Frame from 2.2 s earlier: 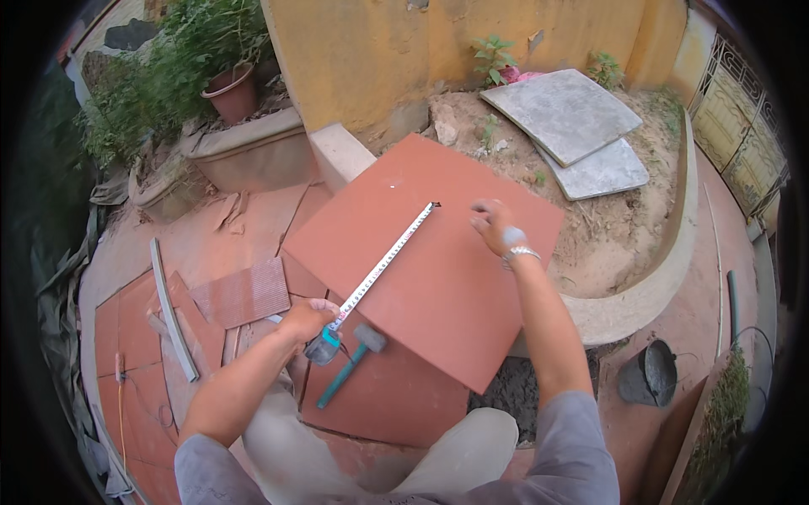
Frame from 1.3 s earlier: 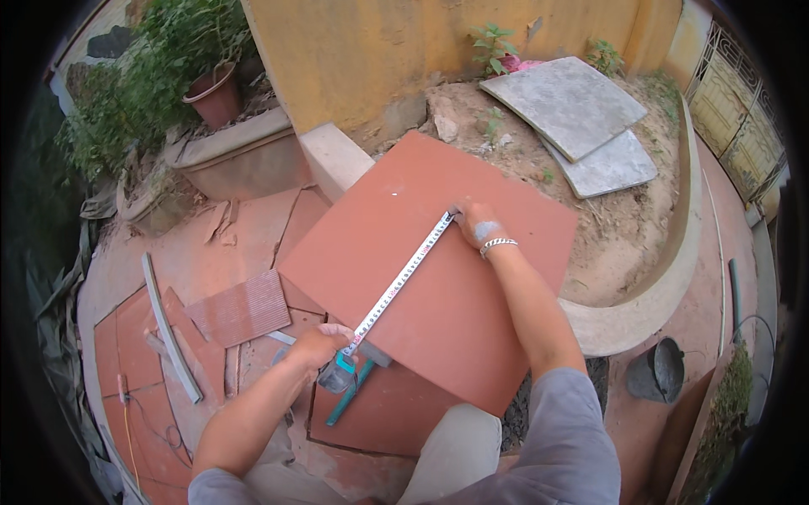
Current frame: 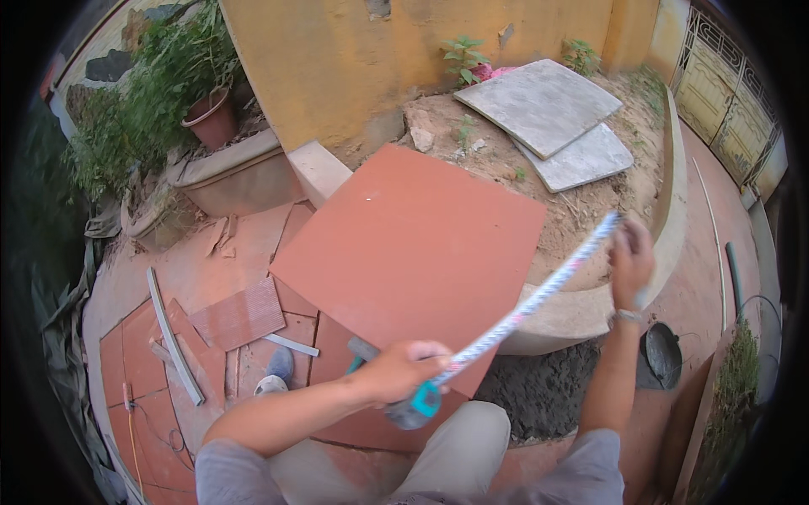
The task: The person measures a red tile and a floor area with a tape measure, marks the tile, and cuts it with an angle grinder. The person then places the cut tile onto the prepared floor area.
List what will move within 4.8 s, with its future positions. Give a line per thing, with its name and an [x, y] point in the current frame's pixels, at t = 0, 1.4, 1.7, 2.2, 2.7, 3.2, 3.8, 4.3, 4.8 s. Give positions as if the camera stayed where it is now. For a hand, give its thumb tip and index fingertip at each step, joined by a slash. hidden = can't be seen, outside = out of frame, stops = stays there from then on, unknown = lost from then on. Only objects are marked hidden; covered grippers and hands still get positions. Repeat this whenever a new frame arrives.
teal tape measure: [416, 404] [514, 478] [521, 478] [536, 489] [542, 484] [548, 478] hidden hidden hidden
wooden-handled trowel: hidden [561, 472] [573, 464] [605, 461] stops
left hand: [452, 361]/[454, 368] [529, 460]/[526, 465] [534, 461]/[532, 466] [538, 475]/[536, 478] [553, 472]/[554, 477] stops
right hand: [619, 236]/[620, 223] [579, 439]/[585, 442] [548, 484]/[555, 489] [564, 421]/[565, 419] [560, 420]/[560, 420] stops

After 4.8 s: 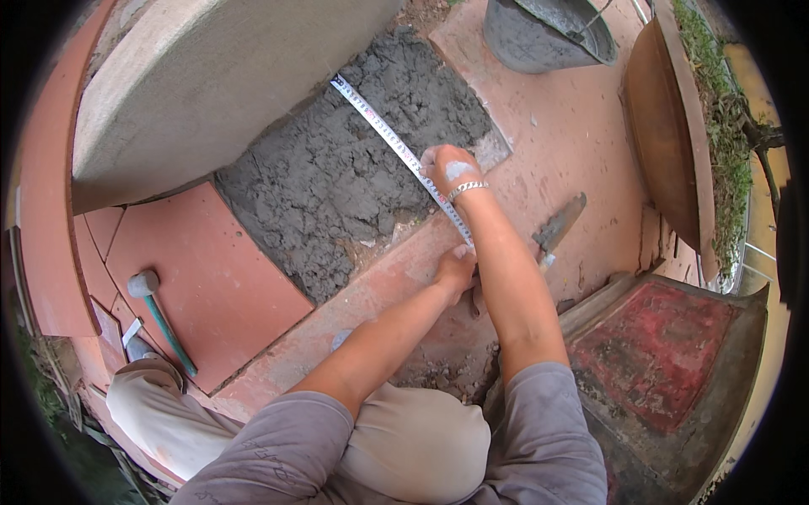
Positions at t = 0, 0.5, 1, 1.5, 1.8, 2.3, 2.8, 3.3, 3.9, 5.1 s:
teal tape measure: hidden [423, 289] [384, 286] [170, 343] [99, 390] [111, 367] [122, 349] [123, 350] [116, 359] [101, 390]
left hand: [476, 251]/[486, 253] [416, 253]/[423, 255] [383, 241]/[392, 241] [144, 259]/[174, 243] [71, 345]/[80, 340] [86, 331]/[93, 325] [83, 327]/[89, 321] [80, 326]/[87, 321] [87, 328]/[93, 322] [78, 358]/[82, 351]
right hand: [425, 173]/[425, 169] [411, 182]/[416, 184] [399, 183]/[402, 185] [108, 155]/[124, 139] unknown

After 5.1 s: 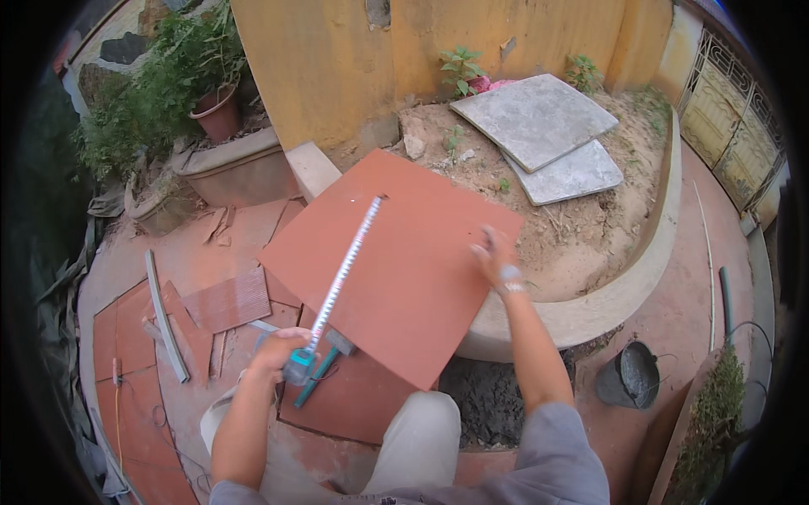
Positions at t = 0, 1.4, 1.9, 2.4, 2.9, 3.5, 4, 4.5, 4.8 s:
teal tape measure: [298, 366] [465, 408] [584, 447] [530, 494] [532, 477] [529, 472] stops
left hand: [310, 338]/[313, 338] [497, 362]/[503, 362] [606, 414]/[606, 414] [544, 451]/[541, 453] [549, 405]/[546, 409] [544, 398]/[541, 402] stops
right hand: [475, 247]/[484, 228] [544, 312]/[549, 306] [602, 425]/[597, 412] [534, 479]/[530, 484] [537, 462]/[531, 469] [537, 456]/[530, 459] stops

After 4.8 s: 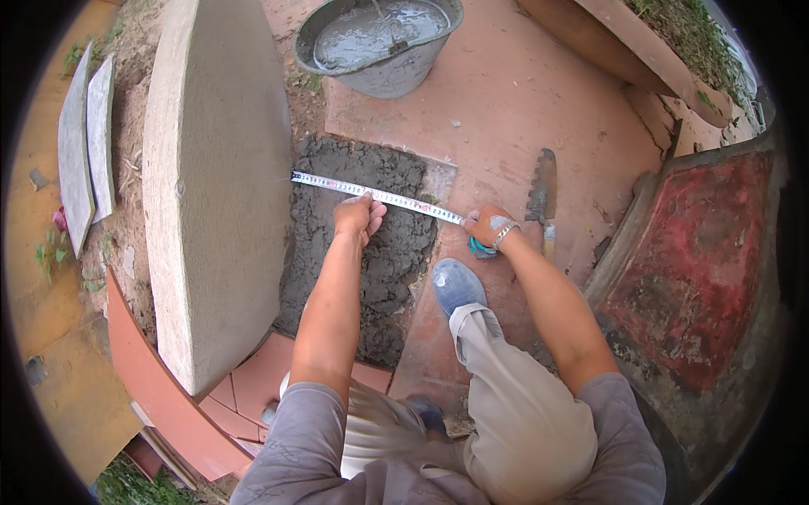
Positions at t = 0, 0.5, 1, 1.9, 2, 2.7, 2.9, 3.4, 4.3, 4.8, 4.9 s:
teal tape measure: [483, 246] [483, 246] [484, 246] [485, 249] [486, 249] [498, 259] [478, 266] [289, 403] [279, 463] stops
left hand: [367, 195]/[373, 199] [367, 194]/[373, 198] [371, 196]/[378, 203] [442, 227]/[443, 221] [442, 227]/[443, 221] [455, 228]/[458, 227] [438, 222]/[442, 214] [228, 378]/[244, 364] [251, 457]/[253, 454] stops
right hand: [464, 223]/[470, 227] [464, 223]/[469, 226] [464, 224]/[468, 226] [465, 227]/[471, 231] [465, 228]/[471, 232] [480, 235]/[483, 238] [466, 237]/[465, 231] [230, 366]/[234, 330] [148, 327]/[142, 326] [144, 317]/[142, 318] [144, 318]/[142, 320]

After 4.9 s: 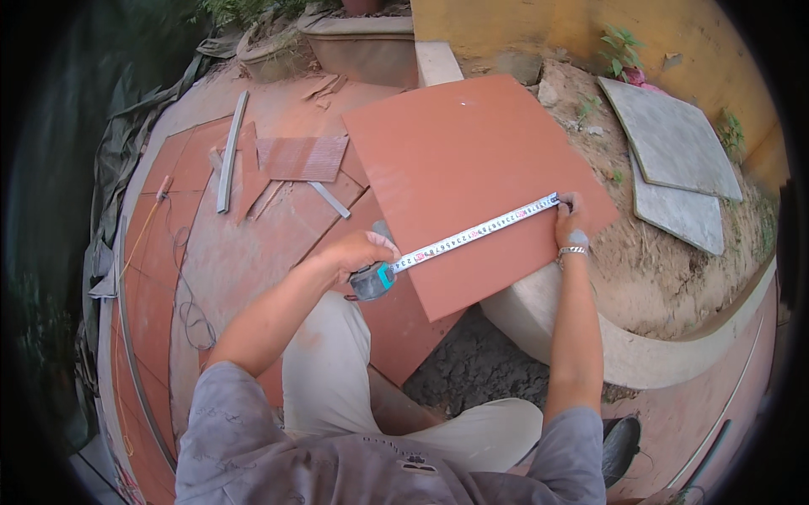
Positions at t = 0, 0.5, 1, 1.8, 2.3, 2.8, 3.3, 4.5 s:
teal tape measure: [373, 280] [367, 285] [365, 286] [363, 285] [359, 280] [326, 321] [302, 296] [294, 325]
short flat metal bar: [330, 199] [330, 199] [330, 199] [330, 199] [330, 199] [330, 199] [330, 199] [324, 218]
left hand: [399, 257]/[398, 260] [397, 263]/[399, 263] [390, 260]/[391, 265] [388, 262]/[391, 264] [389, 258]/[390, 262] [293, 274]/[326, 287] [311, 293]/[307, 283] [329, 248]/[329, 244]
right hand: [560, 204]/[560, 200] [561, 204]/[561, 199] [557, 199]/[555, 194] [558, 202]/[554, 197] [569, 297]/[593, 278] [564, 309]/[580, 299] [568, 312]/[582, 302] [567, 318]/[581, 306]

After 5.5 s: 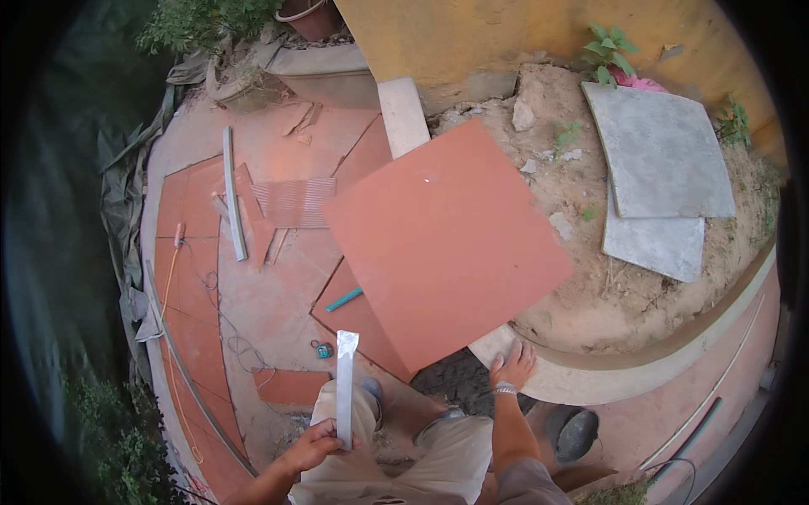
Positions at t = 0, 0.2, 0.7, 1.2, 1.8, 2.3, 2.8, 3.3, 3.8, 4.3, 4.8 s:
short flat metal bar: [345, 389] [333, 403] [333, 395] [409, 288] [450, 179] [444, 172] [447, 176] [448, 172] [450, 187] [453, 201] [455, 208]
left hand: [340, 442]/[352, 433] [333, 458]/[346, 447] [329, 446]/[343, 439] [403, 349]/[415, 345] [381, 271]/[357, 264] stops
right hand: [501, 356]/[520, 340] [498, 358]/[517, 342] [500, 360]/[520, 344] [432, 324]/[435, 305] [451, 183]/[456, 160] [448, 172]/[449, 150] [452, 177]/[453, 158] [453, 171]/[451, 151] [460, 190]/[457, 166] [467, 210]/[465, 185] [473, 220]/[468, 193]

